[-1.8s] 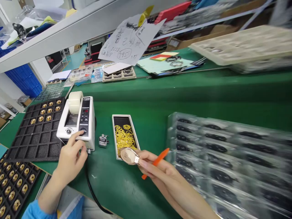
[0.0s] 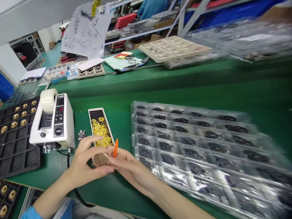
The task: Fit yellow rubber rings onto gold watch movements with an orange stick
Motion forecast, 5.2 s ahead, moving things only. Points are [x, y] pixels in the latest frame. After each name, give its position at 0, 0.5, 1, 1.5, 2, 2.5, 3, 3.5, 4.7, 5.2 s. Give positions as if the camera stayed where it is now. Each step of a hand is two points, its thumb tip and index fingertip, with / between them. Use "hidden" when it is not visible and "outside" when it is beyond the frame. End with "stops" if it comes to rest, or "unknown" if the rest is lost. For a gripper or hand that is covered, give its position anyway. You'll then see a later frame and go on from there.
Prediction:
orange stick: [115, 149] [119, 105] [154, 99] [140, 152] [123, 161] [130, 156] [138, 163] [124, 175] [120, 141] [238, 122]
gold watch case: [101, 160] [109, 109] [154, 96] stops
gold watch case: [23, 122] [22, 125] [13, 117] [94, 136] [92, 137] [99, 141] [97, 144] [97, 149] [91, 140] [88, 138]
yellow ring: hidden hidden hidden [95, 136] [92, 136] [99, 140] [104, 136] hidden hidden hidden
left hand: [110, 164]/[109, 152] [19, 127]/[23, 126] [14, 116]/[11, 118] [96, 136]/[96, 128] [91, 137]/[92, 128] [101, 144]/[99, 131] [103, 145]/[100, 137] [105, 149]/[101, 145] [94, 143]/[90, 133] [95, 144]/[87, 132]
right hand: [107, 157]/[109, 161] [111, 108]/[115, 113] [138, 97]/[135, 108] [121, 145]/[112, 147] [112, 155]/[102, 156] [113, 148]/[105, 144] [121, 151]/[110, 148] [117, 156]/[107, 154] [120, 143]/[121, 149] [231, 124]/[222, 128]

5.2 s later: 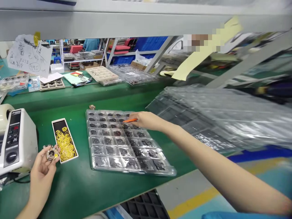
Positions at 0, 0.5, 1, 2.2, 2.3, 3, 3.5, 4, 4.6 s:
orange stick: [132, 120] [134, 127] [81, 169] [80, 172] [81, 176] [81, 151] [74, 158] [75, 166] [78, 168]
gold watch case: [52, 154] [56, 155] [64, 162] [63, 159] [64, 160] [66, 158] [63, 160] [64, 161] [63, 163]
black watch dial: hidden [124, 128] [65, 161] [63, 159] [64, 159] [66, 158] hidden hidden hidden
left hand: [57, 158]/[50, 147] [62, 161]/[55, 149] [64, 159]/[71, 162] [63, 159]/[66, 167] [64, 159]/[67, 167] [70, 164]/[68, 147] [69, 159]/[67, 152] [65, 161]/[67, 161] [68, 164]/[67, 156]
right hand: [130, 121]/[128, 124] [130, 127]/[128, 129] [76, 164]/[68, 162] [71, 164]/[64, 167] [72, 165]/[64, 167] [69, 154]/[70, 159] [69, 155]/[69, 159] [68, 159]/[68, 162] [69, 160]/[66, 160]

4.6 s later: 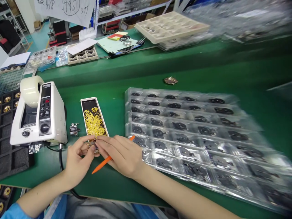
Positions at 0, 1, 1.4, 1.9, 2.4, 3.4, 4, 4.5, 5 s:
orange stick: [113, 156] [122, 147] [113, 166] [113, 157] [115, 147] [113, 144] [110, 149] stops
gold watch case: [93, 145] [91, 151] [88, 149] [88, 147] [91, 143] [91, 156] [96, 162] [96, 162] [94, 161]
clear tape piece: hidden hidden hidden hidden [34, 150] hidden [99, 166] [97, 166] [93, 164]
left hand: [99, 147]/[96, 139] [98, 144]/[92, 144] [99, 150]/[91, 147] [100, 146]/[92, 147] [90, 144]/[97, 139] [44, 148]/[47, 154] [91, 154]/[91, 164] [91, 152]/[89, 162] [84, 151]/[86, 150]
right hand: [101, 144]/[96, 143] [102, 139]/[99, 142] [100, 149]/[97, 154] [98, 146]/[102, 157] [96, 139]/[101, 152] [100, 150]/[100, 154] [103, 155]/[103, 157] [102, 156]/[104, 157] [101, 155]/[102, 156]

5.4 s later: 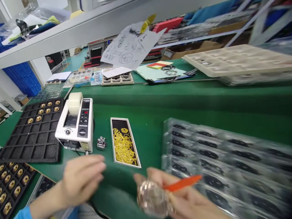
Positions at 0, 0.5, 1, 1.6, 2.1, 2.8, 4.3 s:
orange stick: [153, 132] [158, 110] [204, 152] [169, 177] [177, 191] [187, 197] [146, 175]
gold watch case: [141, 131] [144, 114] [210, 118] stops
gold watch case: [39, 118] [39, 118] [70, 125] [122, 147] [125, 152] [121, 154] [135, 162]
yellow ring: hidden hidden hidden [121, 148] [126, 152] [137, 152] hidden
left hand: [94, 171]/[102, 161] [42, 117]/[39, 119] [81, 134]/[82, 128] [121, 149]/[120, 138] [127, 154]/[124, 142] [129, 157]/[125, 148] [128, 173]/[137, 161]

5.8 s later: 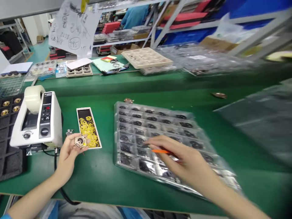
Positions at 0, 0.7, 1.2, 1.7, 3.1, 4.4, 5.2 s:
orange stick: [162, 151] [99, 141] [92, 148] [97, 143] [98, 158] [101, 158] [102, 149]
gold watch case: [81, 142] [87, 143] [83, 144] [86, 146] [83, 149] [82, 150] [87, 146]
black watch dial: [145, 145] [87, 143] hidden hidden hidden hidden hidden
left hand: [81, 143]/[80, 136] [87, 149]/[87, 134] [87, 144]/[84, 140] [88, 148]/[89, 149] [86, 150]/[89, 144] [91, 153]/[83, 153] [81, 147]/[91, 140]
right hand: [149, 147]/[144, 149] [90, 140]/[89, 145] [87, 143]/[89, 143] [88, 143]/[91, 148] [91, 149]/[86, 148] [88, 149]/[95, 160] [89, 142]/[92, 154]

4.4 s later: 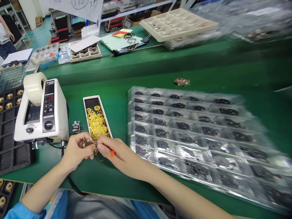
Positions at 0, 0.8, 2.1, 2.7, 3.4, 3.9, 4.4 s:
orange stick: [112, 153] [114, 144] [111, 133] [108, 134] [108, 133] [103, 143] [102, 144]
gold watch case: [90, 145] [95, 140] [97, 136] [95, 138] [94, 137] [89, 147] [89, 147]
clear tape piece: hidden [39, 144] [98, 143] [96, 144] [94, 139] hidden hidden
left hand: [101, 147]/[91, 147] [89, 141]/[101, 133] [96, 134]/[88, 146] [92, 136]/[87, 146] [84, 136]/[88, 130] [101, 155]/[102, 144] [103, 158]/[102, 145]
right hand: [97, 143]/[105, 155] [98, 137]/[102, 149] [103, 134]/[104, 139] [100, 136]/[104, 142] [100, 136]/[104, 143] [97, 144]/[94, 147] [97, 144]/[93, 148]

